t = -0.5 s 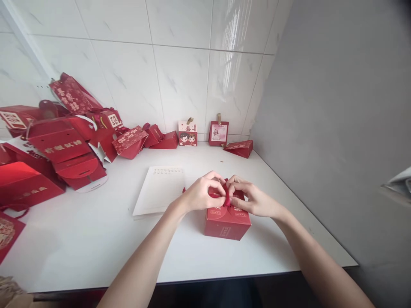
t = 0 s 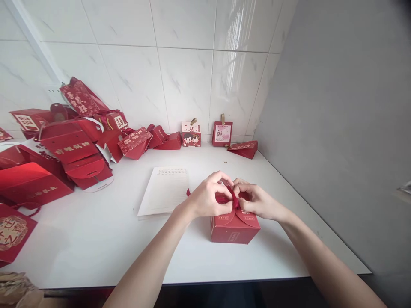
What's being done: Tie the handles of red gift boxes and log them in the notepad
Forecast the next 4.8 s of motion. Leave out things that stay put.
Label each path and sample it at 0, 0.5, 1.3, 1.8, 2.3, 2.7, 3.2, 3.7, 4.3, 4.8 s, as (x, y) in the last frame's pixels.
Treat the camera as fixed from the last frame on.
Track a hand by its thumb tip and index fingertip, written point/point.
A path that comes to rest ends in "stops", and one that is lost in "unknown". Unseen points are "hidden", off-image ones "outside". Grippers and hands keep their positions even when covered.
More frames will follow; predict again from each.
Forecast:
red gift box with petal flaps: (234, 222) (237, 219) (234, 212) (233, 216) (234, 217) (236, 218) (231, 220) (236, 216) stops
red ribbon: (234, 198) (235, 191) (232, 183) (235, 185) (235, 193) (242, 184) (233, 185) (237, 186) (244, 194) (234, 185)
left hand: (231, 203)/(233, 207) (229, 195)/(229, 197) (228, 191)/(228, 192) (228, 189)/(228, 190) (230, 186)/(230, 186) (235, 193)/(236, 192) (220, 186)/(223, 187) (204, 170)/(214, 171) (201, 167)/(206, 170) (217, 177)/(218, 179)
right hand: (240, 204)/(239, 205) (238, 196)/(240, 199) (236, 187)/(239, 192) (241, 188)/(244, 191) (233, 189)/(234, 195) (243, 186)/(242, 195) (248, 182)/(255, 195) (276, 174)/(272, 179) (270, 170)/(276, 177) (260, 175)/(265, 184)

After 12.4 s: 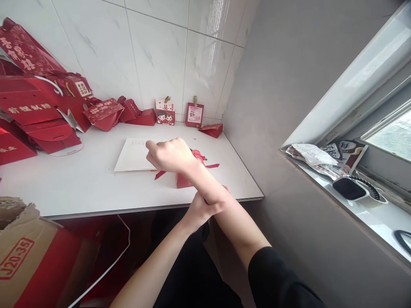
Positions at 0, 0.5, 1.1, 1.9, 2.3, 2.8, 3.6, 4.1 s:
red ribbon: (202, 161) (202, 161) (192, 154) (187, 167) (187, 162) (172, 166) (160, 168) (160, 168)
left hand: (231, 209)/(230, 191) (197, 174)/(204, 169) (180, 157)/(177, 154) (181, 162)/(190, 157) (174, 159)/(171, 164) (151, 165)/(148, 172) (169, 175)/(170, 171) (208, 201)/(214, 204)
right hand: (156, 151)/(155, 154) (178, 151)/(177, 154) (204, 152)/(202, 157) (196, 166)/(206, 171) (197, 163)/(206, 171) (196, 165)/(205, 172) (186, 158)/(193, 167) (179, 156)/(188, 166)

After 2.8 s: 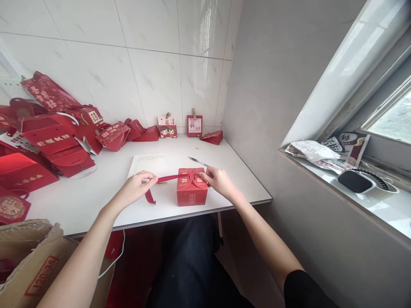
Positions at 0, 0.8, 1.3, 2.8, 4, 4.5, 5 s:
red ribbon: (177, 177) (165, 180) stops
left hand: (157, 179)/(155, 185) (173, 186)/(174, 182) (211, 207)/(215, 209) (231, 213)/(235, 213) (220, 212)/(225, 214) (222, 215)/(225, 214) (214, 208)/(217, 201)
right hand: (199, 174)/(209, 180) (188, 169)/(196, 176) (181, 167)/(190, 176) (201, 167)/(208, 175) (196, 170)/(202, 179) (198, 169)/(204, 178) (197, 162)/(206, 168)

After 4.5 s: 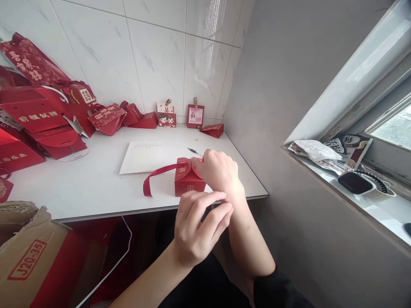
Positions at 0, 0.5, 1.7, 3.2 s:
left hand: (224, 208)/(228, 207) (218, 201)/(223, 193) (220, 204)/(222, 192) (213, 205)/(216, 197)
right hand: (199, 160)/(205, 170) (199, 153)/(208, 159) (197, 149)/(207, 158) (194, 153)/(205, 161)

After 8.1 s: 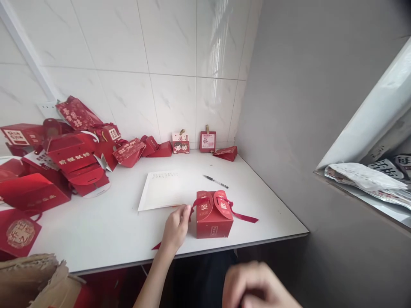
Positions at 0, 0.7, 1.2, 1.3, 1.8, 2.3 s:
left hand: (189, 206)/(188, 220) (190, 214)/(184, 227) (184, 205)/(178, 216) (184, 200)/(178, 210) (183, 187)/(177, 197) (170, 189)/(162, 199)
right hand: (236, 267)/(229, 278) (232, 206)/(237, 215) (240, 198)/(245, 206) (241, 200)/(245, 205) (250, 204)/(255, 209) (249, 202)/(268, 210)

